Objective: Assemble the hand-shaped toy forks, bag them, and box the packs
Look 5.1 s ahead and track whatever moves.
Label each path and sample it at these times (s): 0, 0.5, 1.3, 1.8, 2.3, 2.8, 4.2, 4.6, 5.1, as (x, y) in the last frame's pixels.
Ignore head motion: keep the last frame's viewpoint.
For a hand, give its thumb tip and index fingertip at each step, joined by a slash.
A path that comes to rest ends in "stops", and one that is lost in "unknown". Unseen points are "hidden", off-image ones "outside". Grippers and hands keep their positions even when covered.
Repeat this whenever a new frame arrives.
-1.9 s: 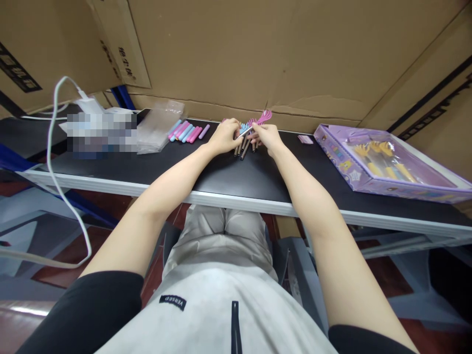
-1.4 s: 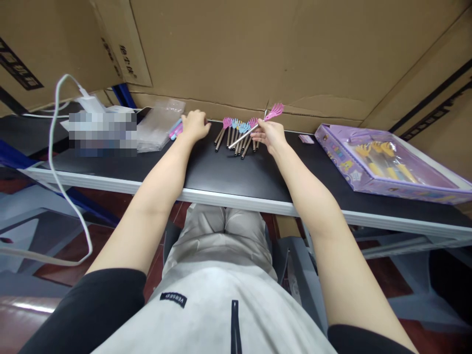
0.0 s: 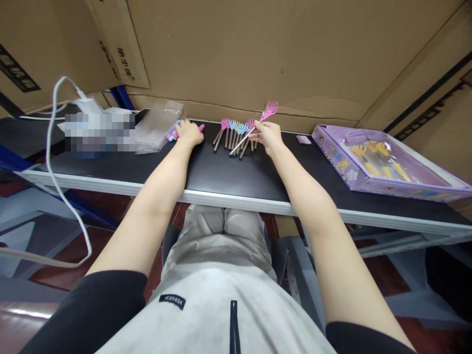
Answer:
pink hand-shaped toy fork with metal shaft: (254, 128) (255, 127) (255, 126) (263, 122) (272, 119) (267, 119) (258, 123) stops
pink handle sleeve: (199, 129) (200, 119) (205, 124) (223, 130) (230, 135) (228, 127) (233, 130) stops
left hand: (201, 130)/(193, 128) (204, 125)/(199, 122) (205, 129)/(203, 130) (223, 134)/(221, 137) (234, 140)/(227, 141) (234, 133)/(232, 133) (237, 133)/(234, 137) stops
right hand: (247, 118)/(253, 125) (252, 119)/(253, 125) (250, 118)/(253, 125) (260, 110)/(263, 119) (276, 104)/(272, 115) (274, 102)/(270, 113) (252, 110)/(251, 123) stops

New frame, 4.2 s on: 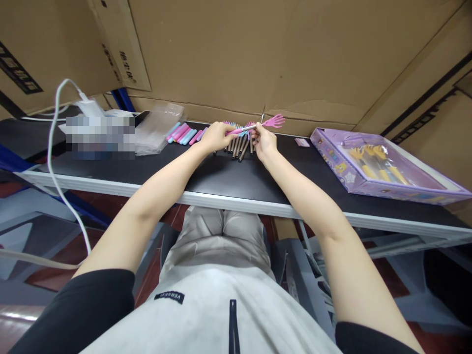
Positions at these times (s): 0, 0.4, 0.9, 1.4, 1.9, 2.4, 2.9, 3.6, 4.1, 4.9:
pink hand-shaped toy fork with metal shaft: (257, 126) (256, 125) (257, 125) (261, 122) (260, 123) (266, 143) stops
pink handle sleeve: (232, 133) (232, 131) (233, 133) (238, 131) (245, 135) (265, 157) stops
left hand: (236, 136)/(234, 139) (238, 135)/(232, 140) (236, 136)/(231, 140) (240, 135)/(233, 141) (248, 132)/(239, 143) unknown
right hand: (251, 114)/(250, 126) (248, 113)/(250, 125) (249, 112)/(251, 124) (254, 108)/(253, 124) (249, 119)/(251, 128) (268, 141)/(265, 141) (268, 144)/(268, 142) (270, 146)/(268, 144) (267, 144)/(267, 144) (266, 145)/(267, 144)

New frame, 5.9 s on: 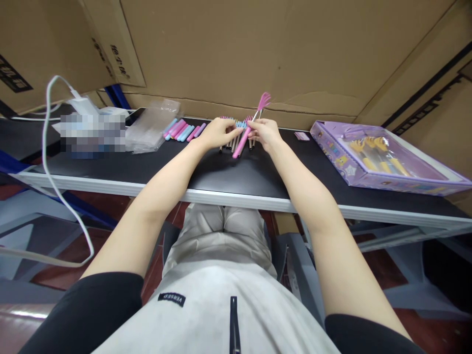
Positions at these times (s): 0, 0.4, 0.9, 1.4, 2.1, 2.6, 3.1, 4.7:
pink hand-shaped toy fork with metal shaft: (253, 120) (257, 114) (258, 114) (255, 115) (258, 111) (263, 114) (247, 117) (246, 117)
pink handle sleeve: (242, 143) (237, 129) (233, 127) (231, 127) (225, 123) (195, 120) (220, 121) (220, 121)
left hand: (241, 130)/(231, 136) (240, 132)/(236, 135) (236, 130)/(236, 130) (238, 127)/(233, 133) (230, 124)/(227, 129) (202, 120)/(200, 125) (225, 123)/(226, 126) (225, 122)/(227, 125)
right hand: (243, 122)/(250, 123) (239, 112)/(248, 120) (260, 98)/(262, 111) (258, 98)/(259, 112) (268, 92)/(266, 109) (317, 108)/(312, 112) (253, 101)/(250, 117) (261, 100)/(254, 116)

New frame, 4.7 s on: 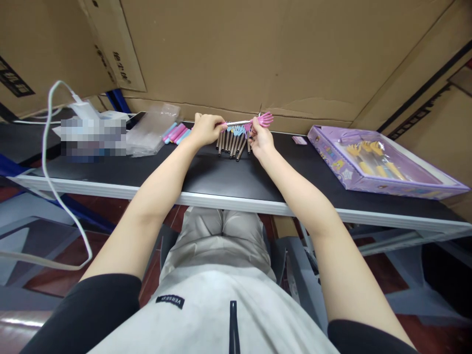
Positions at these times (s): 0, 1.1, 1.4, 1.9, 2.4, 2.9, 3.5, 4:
pink hand-shaped toy fork with metal shaft: (244, 122) (250, 119) (251, 121) (246, 125) (242, 123) (260, 126) (264, 142) (264, 143)
pink handle sleeve: (218, 126) (209, 120) (209, 123) (221, 128) (225, 150) (258, 147) (264, 156) (265, 155)
left hand: (224, 127)/(226, 130) (216, 121)/(216, 124) (217, 124)/(219, 126) (226, 129)/(228, 133) (239, 132)/(235, 138) (227, 131)/(225, 138) (214, 135)/(213, 138) (212, 142)/(211, 145)

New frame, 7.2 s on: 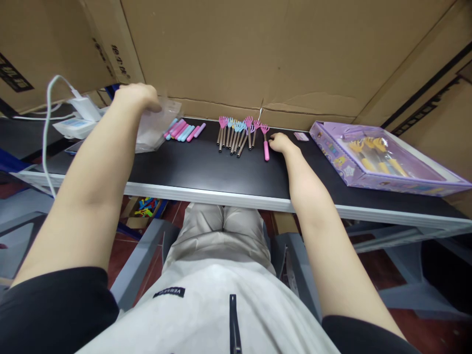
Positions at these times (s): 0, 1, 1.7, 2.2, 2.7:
clear plastic bag: (153, 113) (225, 114) (209, 109) (201, 126) (202, 129)
left hand: (163, 110)/(153, 107) (222, 101)/(221, 100) (227, 130)/(228, 99) (217, 134)/(226, 127) (222, 137)/(229, 132)
right hand: (270, 142)/(268, 141) (221, 133)/(220, 107) (246, 113)/(242, 114) (237, 134)/(235, 131) (231, 134)/(238, 135)

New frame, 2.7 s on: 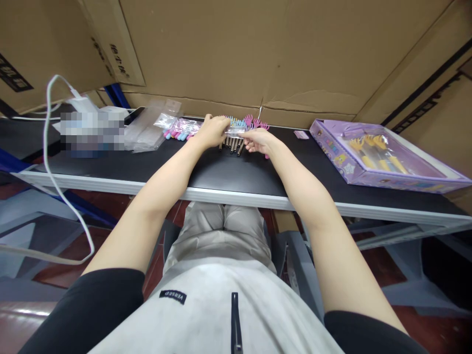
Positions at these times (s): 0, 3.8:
pink hand-shaped toy fork with metal shaft: (265, 136) (227, 132)
pink handle sleeve: (266, 155) (250, 132)

